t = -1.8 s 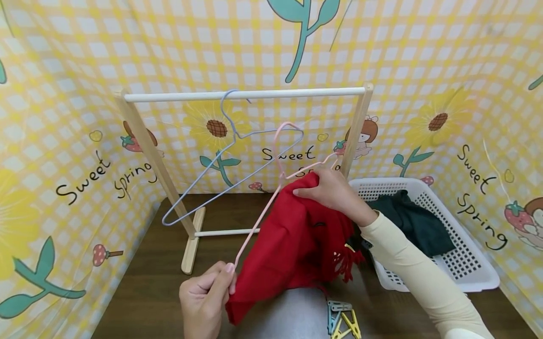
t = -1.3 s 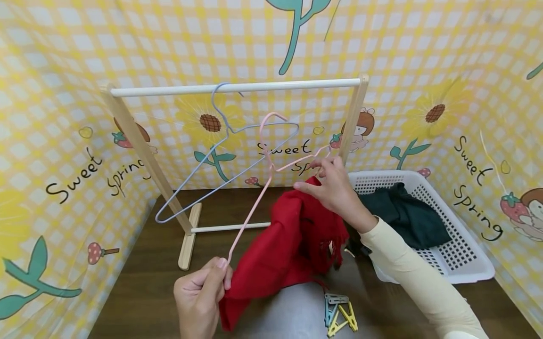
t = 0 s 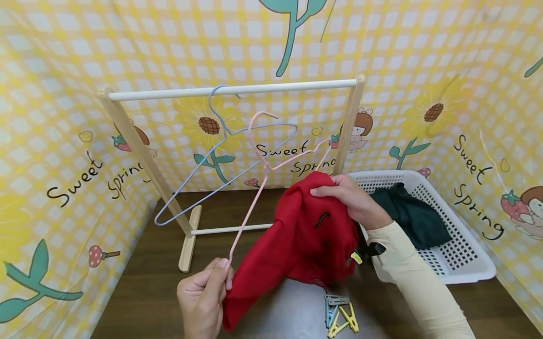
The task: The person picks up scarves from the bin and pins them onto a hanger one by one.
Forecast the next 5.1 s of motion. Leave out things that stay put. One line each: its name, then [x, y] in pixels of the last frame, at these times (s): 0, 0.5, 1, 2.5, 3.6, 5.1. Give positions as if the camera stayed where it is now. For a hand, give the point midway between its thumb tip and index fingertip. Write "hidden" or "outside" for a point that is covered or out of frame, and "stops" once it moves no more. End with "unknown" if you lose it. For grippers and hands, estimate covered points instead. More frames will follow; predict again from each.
red fringed scarf: [295, 240] [295, 227] [292, 235] [279, 217] [269, 247] [278, 244]
pink hanger: [266, 177] [266, 179] [267, 180] [253, 167] stops
right hand: [303, 190] [303, 167] [301, 176] [261, 244] [269, 253] [293, 204]

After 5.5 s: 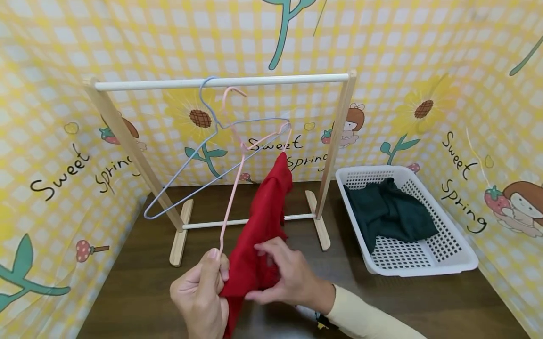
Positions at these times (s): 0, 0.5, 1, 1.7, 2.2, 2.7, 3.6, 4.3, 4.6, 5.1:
red fringed scarf: [261, 235] [263, 240] [263, 240] [272, 244] [281, 235] [279, 235] [276, 215] [266, 226] [270, 228] [260, 238]
pink hanger: [243, 160] [240, 158] [244, 162] [258, 167] [251, 169] [251, 168] [247, 161] [242, 164] [244, 166] [239, 158]
left hand: [209, 270] [216, 260] [217, 271] [225, 275] [215, 281] [216, 284] [217, 278] [220, 270] [220, 273] [205, 274]
right hand: [244, 265] [261, 274] [256, 267] [277, 183] [286, 163] [290, 163] [245, 268] [251, 283] [244, 292] [288, 252]

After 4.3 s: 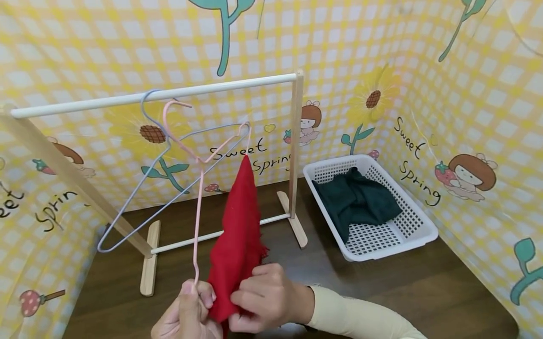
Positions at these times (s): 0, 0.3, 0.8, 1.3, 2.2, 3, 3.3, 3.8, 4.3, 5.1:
red fringed scarf: [238, 235] [242, 236] [232, 249] [238, 246] [242, 249] [248, 240] [245, 242] [248, 249] [253, 245] [247, 246]
pink hanger: [202, 173] [205, 175] [198, 167] [208, 164] [226, 170] [219, 173] [216, 170] [233, 165] [242, 162] [224, 170]
left hand: [191, 294] [191, 296] [173, 302] [174, 299] [191, 303] [189, 305] [179, 307] [194, 300] [213, 277] [207, 271]
right hand: [228, 300] [223, 311] [266, 258] [260, 208] [240, 191] [248, 181] [245, 205] [222, 208] [219, 197] [237, 206]

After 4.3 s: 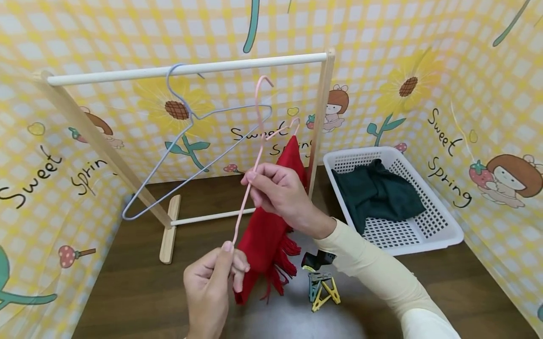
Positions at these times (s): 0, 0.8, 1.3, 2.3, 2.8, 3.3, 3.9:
red fringed scarf: [267, 231] [262, 231] [260, 222] [257, 218] [256, 218] [251, 210] [249, 206]
pink hanger: [262, 147] [244, 154] [243, 149] [236, 145] [232, 143] [228, 129] [226, 128]
grey clothespin: [321, 276] [321, 276] [321, 276] [310, 268] [309, 260] [301, 224] [286, 235]
left hand: [227, 258] [222, 251] [215, 250] [207, 249] [201, 253] [191, 255] [189, 254]
right hand: [238, 181] [254, 191] [300, 264] [302, 268] [298, 258] [289, 228] [277, 243]

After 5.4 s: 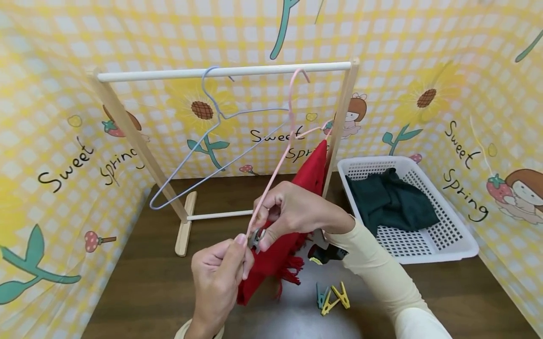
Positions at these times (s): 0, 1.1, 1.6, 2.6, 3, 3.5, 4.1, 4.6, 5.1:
red fringed scarf: [284, 243] [283, 225] [286, 216] [279, 217] [280, 219] [279, 221] [276, 226] [274, 228] [273, 233]
pink hanger: [291, 144] [280, 145] [268, 140] [264, 142] [264, 142] [265, 144] [266, 144] [269, 145] [274, 148]
grey clothespin: [255, 239] [247, 235] [242, 230] [238, 231] [237, 232] [235, 233] [232, 238] [232, 240] [237, 239]
yellow clothespin: [341, 296] [341, 296] [343, 290] [340, 266] [331, 192] [317, 142] [311, 139] [308, 142] [301, 146]
left hand: [236, 254] [230, 250] [225, 245] [221, 247] [221, 247] [217, 250] [213, 255] [212, 260] [218, 258]
right hand: [248, 239] [292, 228] [322, 271] [325, 258] [322, 191] [311, 140] [305, 133] [299, 137] [292, 144]

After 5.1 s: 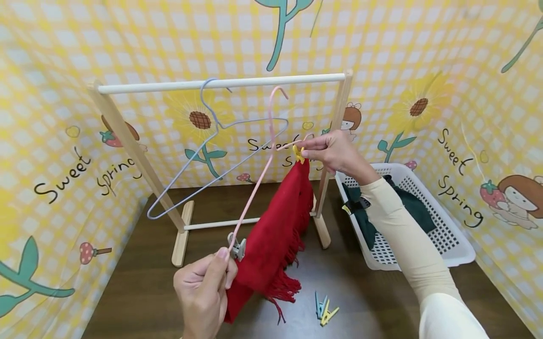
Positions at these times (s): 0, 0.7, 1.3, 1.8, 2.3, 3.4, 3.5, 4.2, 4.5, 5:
red fringed scarf: [273, 240] [279, 240] [288, 214] [299, 200] [313, 211] [303, 207] stops
pink hanger: [272, 155] [277, 155] [280, 126] [299, 115] [320, 130] stops
grey clothespin: [238, 247] [242, 245] [259, 206] [283, 185] [301, 194] [290, 191] stops
yellow clothespin: [299, 153] [309, 155] [310, 129] [320, 119] [329, 139] [327, 132] stops
left hand: [219, 266] [222, 261] [240, 219] [270, 196] [288, 204] [257, 232] [261, 241] [314, 253] [328, 239] [343, 222]
right hand: [290, 152] [307, 148] [334, 142] [348, 142] [351, 149] [345, 171] [348, 172] [390, 175] [403, 179] [413, 181]

